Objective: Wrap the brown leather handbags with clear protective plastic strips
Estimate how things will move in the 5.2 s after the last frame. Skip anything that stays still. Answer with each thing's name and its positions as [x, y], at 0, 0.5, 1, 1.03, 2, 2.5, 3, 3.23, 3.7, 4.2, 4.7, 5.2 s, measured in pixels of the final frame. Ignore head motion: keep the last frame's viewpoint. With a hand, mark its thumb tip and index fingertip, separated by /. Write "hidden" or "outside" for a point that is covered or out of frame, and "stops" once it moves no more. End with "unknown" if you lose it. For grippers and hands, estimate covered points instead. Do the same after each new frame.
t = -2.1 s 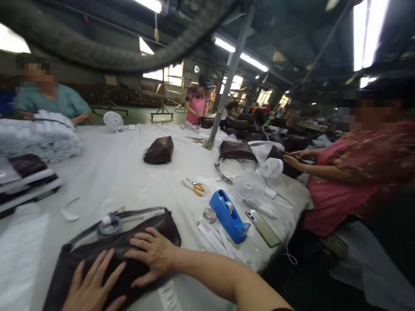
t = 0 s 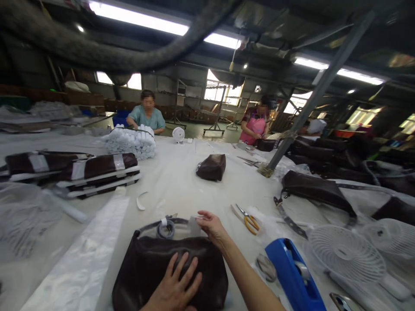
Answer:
clear plastic strip: [195, 226] [206, 257] [202, 283] [203, 284] [201, 260] [202, 260] [201, 280] [202, 279] [202, 288] [203, 283] [205, 279] [204, 270]
left hand: [195, 305]/[203, 273] [190, 305]/[200, 276] outside/[202, 284] outside/[202, 286] outside/[203, 293] outside/[205, 289] outside/[205, 292] outside/[204, 292] outside/[204, 299] outside/[204, 303] [195, 287]/[204, 272] outside/[212, 295]
right hand: [197, 219]/[197, 212] [214, 270]/[221, 240] outside outside outside/[194, 275] [199, 308]/[194, 271] outside outside outside [215, 298]/[205, 299] [208, 273]/[205, 278] [208, 272]/[206, 276]

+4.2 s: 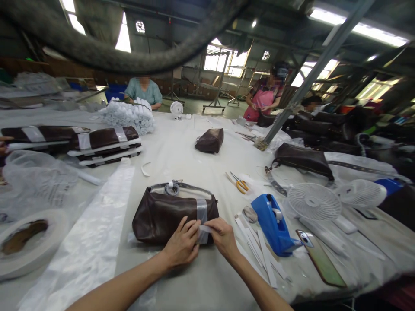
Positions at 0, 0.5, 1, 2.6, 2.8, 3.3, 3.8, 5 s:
piece of clear tape: hidden hidden hidden hidden [305, 265] [243, 227] [200, 212] hidden
left hand: [201, 245]/[203, 231] [196, 222]/[203, 213] [204, 236]/[209, 225] [208, 246]/[209, 235] [208, 246]/[210, 235] [207, 242]/[209, 231] [206, 239]/[209, 228] [197, 242]/[206, 246]
right hand: [211, 226]/[204, 226] [206, 213]/[203, 216] [206, 213]/[204, 216] unknown

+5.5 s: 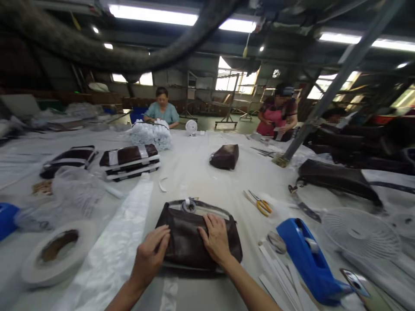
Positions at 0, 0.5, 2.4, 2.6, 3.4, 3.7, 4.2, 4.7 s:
clear plastic strip: [169, 292] [178, 203] hidden [191, 210] [175, 231] [173, 231] [172, 237] [173, 243]
left hand: [167, 236]/[172, 230] [184, 208]/[181, 207] unknown

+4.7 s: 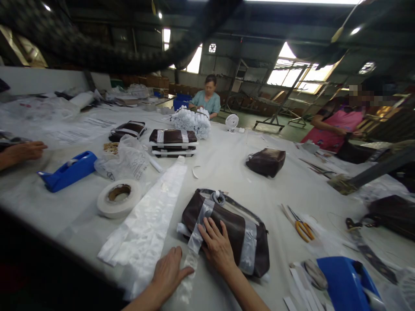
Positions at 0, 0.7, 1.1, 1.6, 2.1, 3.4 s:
clear plastic strip: [200, 229] [203, 231] [207, 242] [206, 232] [205, 232] [203, 234]
left hand: [187, 266]/[182, 257] [191, 277]/[192, 275] [197, 293]/[192, 294] [204, 268]/[213, 241] [198, 253]/[209, 245] [192, 256]/[206, 248]
right hand: [201, 242]/[198, 225] [211, 247]/[200, 230] [216, 260]/[203, 243] [217, 267]/[203, 244] [204, 215]/[201, 210] [216, 270]/[201, 255]

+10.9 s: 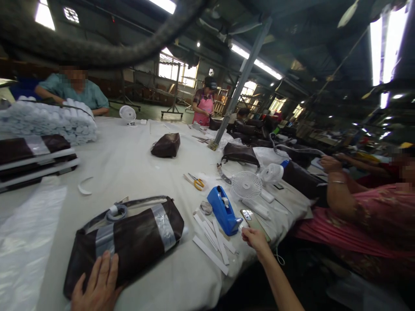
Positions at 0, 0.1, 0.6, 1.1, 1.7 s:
piece of clear tape: hidden [243, 229] [186, 218] [97, 240] [102, 237]
left hand: [117, 276]/[117, 255] [117, 276]/[117, 255] [126, 268]/[119, 247] [124, 265]/[117, 246] [114, 262]/[116, 246]

